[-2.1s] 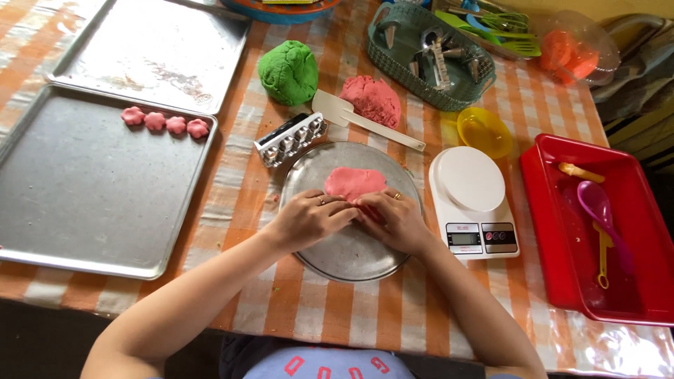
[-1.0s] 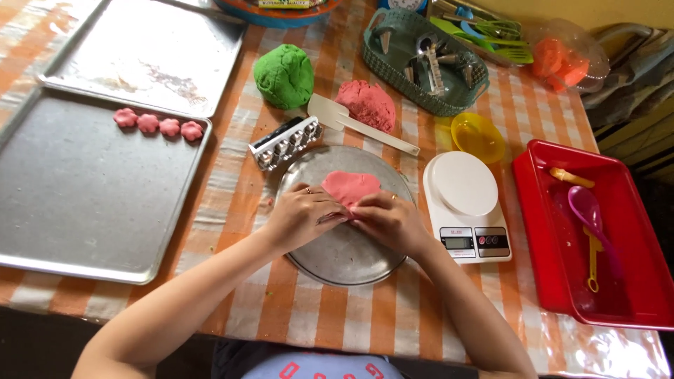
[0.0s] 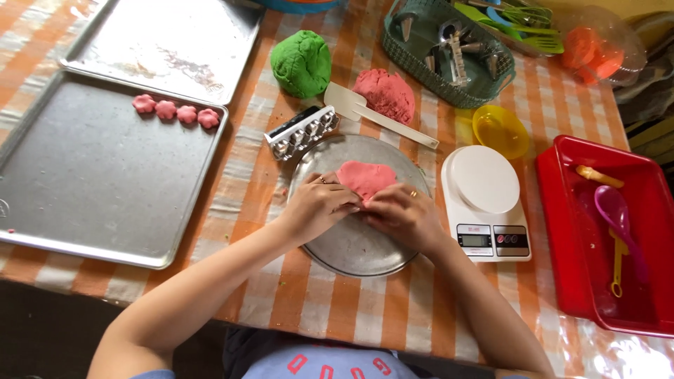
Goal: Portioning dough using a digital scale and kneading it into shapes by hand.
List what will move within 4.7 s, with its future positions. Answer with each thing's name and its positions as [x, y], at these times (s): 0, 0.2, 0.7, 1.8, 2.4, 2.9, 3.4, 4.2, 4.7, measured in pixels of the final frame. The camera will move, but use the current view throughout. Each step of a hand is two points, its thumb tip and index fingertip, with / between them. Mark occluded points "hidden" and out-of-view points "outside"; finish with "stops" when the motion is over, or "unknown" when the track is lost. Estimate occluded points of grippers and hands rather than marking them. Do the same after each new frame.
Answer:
left hand: [356, 205]/[356, 204] [356, 208]/[355, 200] [356, 202]/[356, 198] [351, 200]/[355, 198] [354, 201]/[355, 194] [353, 196]/[345, 194] [349, 196]/[344, 189] [353, 192]/[352, 184] [354, 196]/[354, 191]
right hand: [366, 214]/[367, 204] [364, 212]/[368, 202] [370, 209]/[365, 203] [367, 206]/[366, 196] [365, 205]/[368, 193] [362, 209]/[360, 199] [369, 199]/[368, 190] [373, 201]/[375, 193] [376, 206]/[389, 204]

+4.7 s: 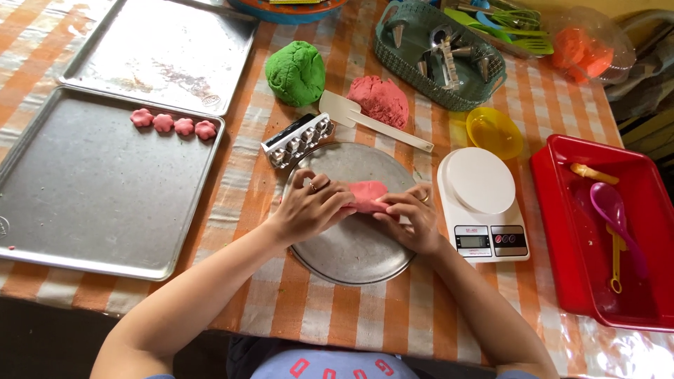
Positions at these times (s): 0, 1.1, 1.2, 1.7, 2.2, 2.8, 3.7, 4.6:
small piece of pink dough: [364, 196] [361, 199] [361, 199] [363, 199] [360, 195] [361, 193] [367, 190] [361, 209]
left hand: [352, 202]/[351, 197] [357, 218]/[357, 212] [360, 222]/[365, 209] [354, 213]/[353, 200] [352, 205]/[358, 188] [348, 204]/[352, 180] [346, 197]/[364, 178] [353, 222]/[360, 198]
right hand: [374, 211]/[387, 209] [364, 219]/[364, 208] [364, 217]/[364, 207] [363, 220]/[366, 199] [363, 211]/[364, 193] [369, 208]/[371, 183] [372, 200]/[374, 178] [365, 209]/[363, 195]

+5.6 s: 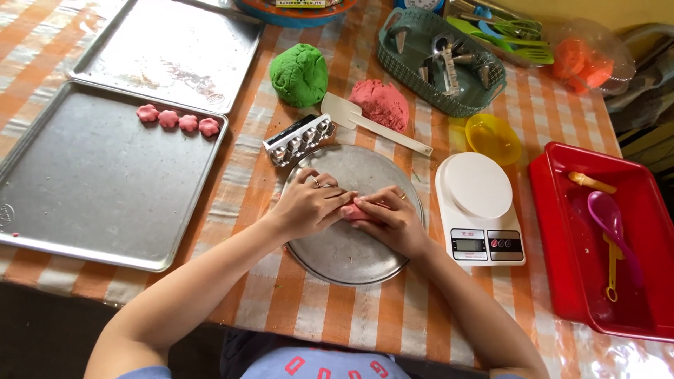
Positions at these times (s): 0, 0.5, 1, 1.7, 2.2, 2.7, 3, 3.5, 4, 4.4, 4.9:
left hand: [350, 209]/[352, 197] [351, 212]/[354, 193] [351, 209]/[353, 176] [348, 212]/[356, 202] [350, 224]/[357, 189] [332, 197]/[345, 181] [339, 194]/[349, 192] [338, 238]/[357, 211] [350, 242]/[336, 229] [342, 237]/[342, 229] [347, 245]/[336, 230]
right hand: [354, 223]/[355, 201] [362, 223]/[364, 195] [360, 221]/[361, 194] [363, 222]/[366, 195] [360, 227]/[364, 189] [360, 223]/[365, 200] [363, 241]/[355, 231] [354, 243]/[345, 234] [358, 236]/[352, 237] [362, 239]/[355, 234] [355, 240]/[354, 241]

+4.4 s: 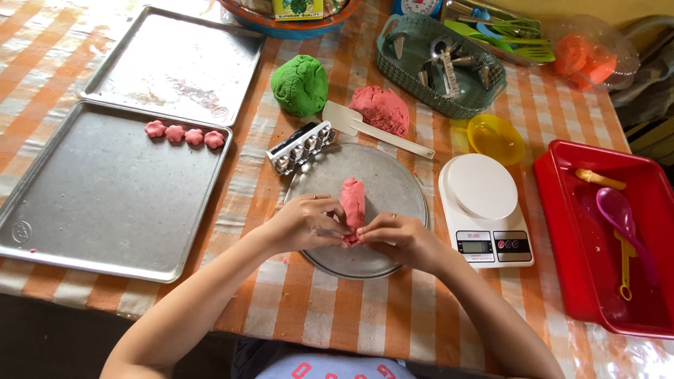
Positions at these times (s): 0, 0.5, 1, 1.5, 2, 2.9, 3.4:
left hand: [346, 243]/[346, 235] [352, 251]/[340, 236] [354, 246]/[343, 242] [355, 245]/[349, 231] [355, 241]/[347, 230] [353, 231]/[354, 224] [354, 228]/[352, 219]
right hand: [365, 244]/[359, 239] [359, 246]/[358, 246] [357, 243]/[355, 238] [359, 241]/[365, 197] [355, 238]/[353, 231] [358, 232]/[358, 224] [352, 241]/[354, 222]

